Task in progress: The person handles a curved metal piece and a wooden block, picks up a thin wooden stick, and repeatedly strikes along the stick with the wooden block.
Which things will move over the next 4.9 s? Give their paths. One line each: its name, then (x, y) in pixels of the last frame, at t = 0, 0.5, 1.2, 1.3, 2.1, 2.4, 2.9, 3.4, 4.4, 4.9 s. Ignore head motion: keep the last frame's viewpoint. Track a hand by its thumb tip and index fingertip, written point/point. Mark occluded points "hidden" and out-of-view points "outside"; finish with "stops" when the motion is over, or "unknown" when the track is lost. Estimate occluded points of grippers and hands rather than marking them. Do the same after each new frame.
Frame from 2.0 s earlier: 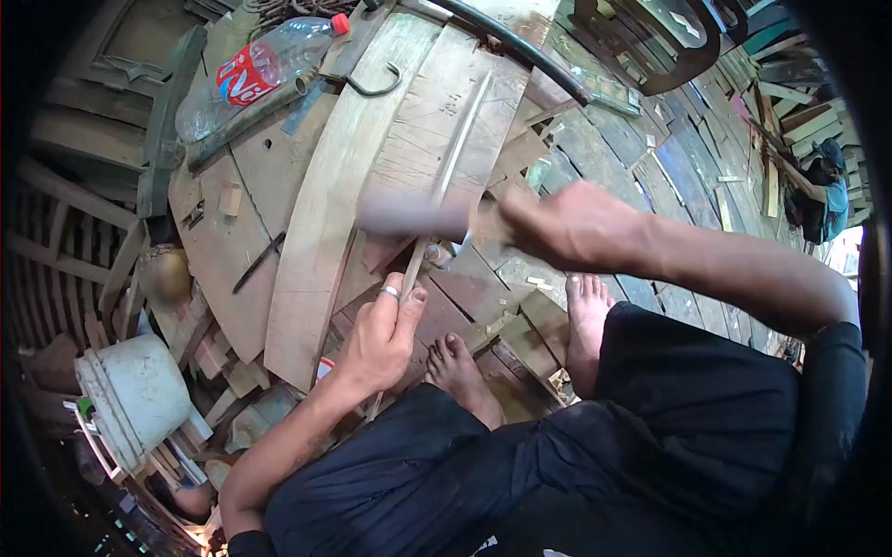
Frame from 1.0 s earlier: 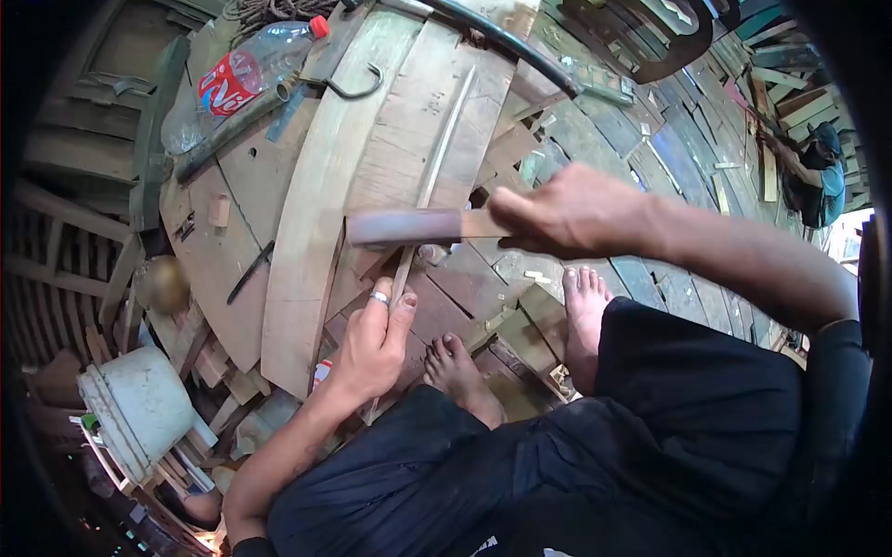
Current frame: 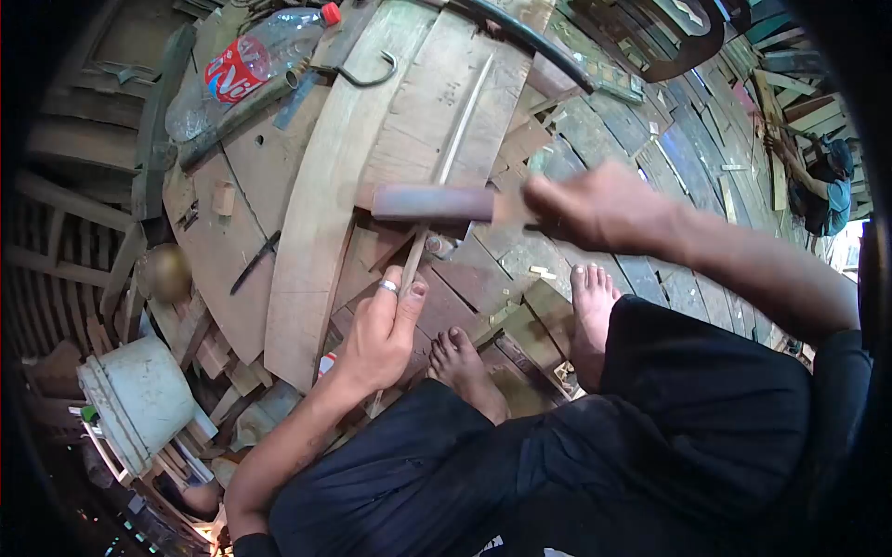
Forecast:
wooden sanding block wrapped in sandpaper: (467, 205) (522, 66) (484, 130) (507, 96) (467, 215) (453, 251) (511, 84) (462, 224) (450, 204) (484, 89)
right hand: (542, 218)/(545, 194) (560, 132)/(574, 105) (536, 211)/(546, 187) (539, 207)/(546, 181) (542, 216)/(549, 187) (541, 240)/(536, 214) (556, 141)/(568, 112) (541, 225)/(545, 203) (517, 222)/(525, 194) (532, 130)/(542, 97)

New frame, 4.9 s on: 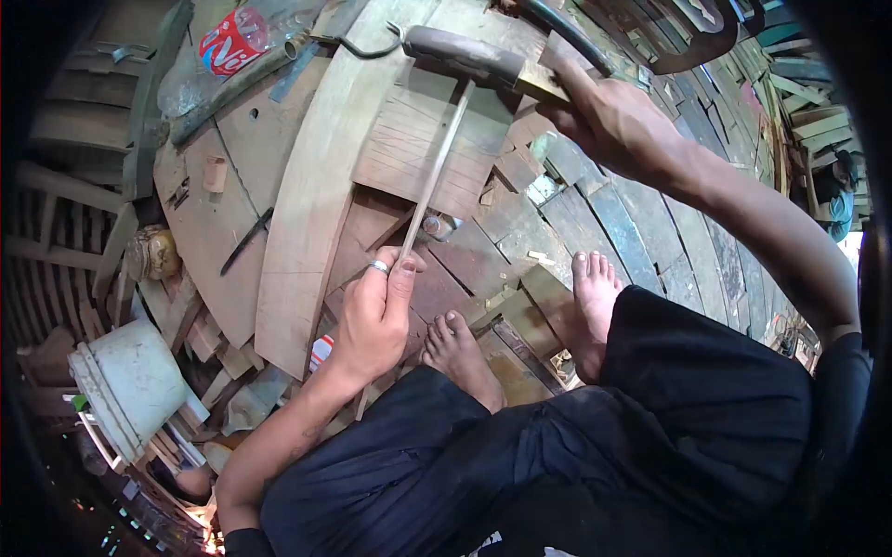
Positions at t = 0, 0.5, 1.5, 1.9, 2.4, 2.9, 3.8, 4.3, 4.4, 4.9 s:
wooden sanding block wrapped in sandpaper: (498, 64) (452, 195) (465, 174) (506, 52) (464, 196) (501, 63) (529, 53) (481, 181) (522, 51) (481, 181)
right hand: (546, 110)/(559, 77) (534, 205)/(536, 173) (542, 185)/(545, 155) (555, 97)/(568, 73) (546, 215)/(545, 188) (553, 117)/(556, 84) (573, 108)/(586, 77) (560, 196)/(565, 167) (573, 102)/(588, 79) (567, 129)/(578, 100)

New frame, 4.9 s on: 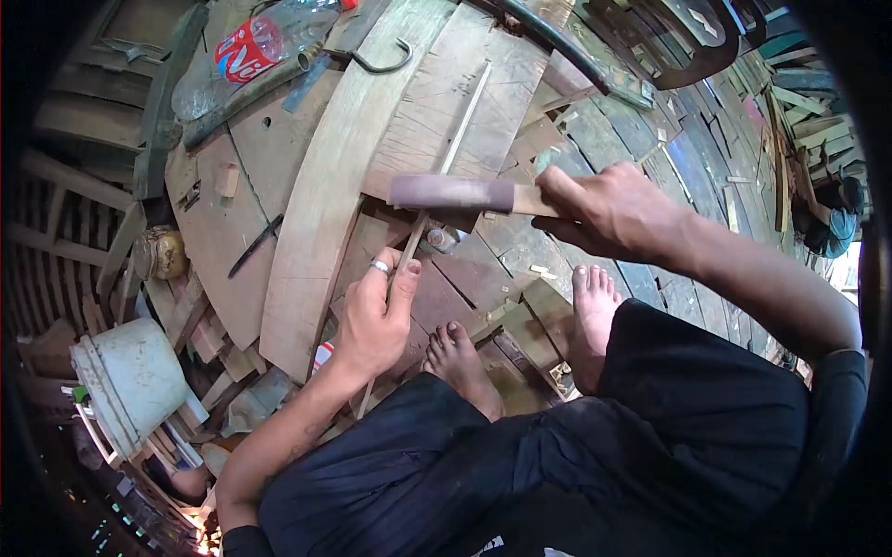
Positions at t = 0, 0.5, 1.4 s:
wooden sanding block wrapped in sandpaper: (484, 195) outside (369, 198)
thin wooden stick: (420, 226) (385, 165) (471, 159)
left hand: (413, 261)/(407, 280) (376, 237)/(398, 227) (434, 256)/(452, 253)
right hand: (567, 146)/(577, 117) (558, 15)/(560, 10) (532, 5)/(506, 5)

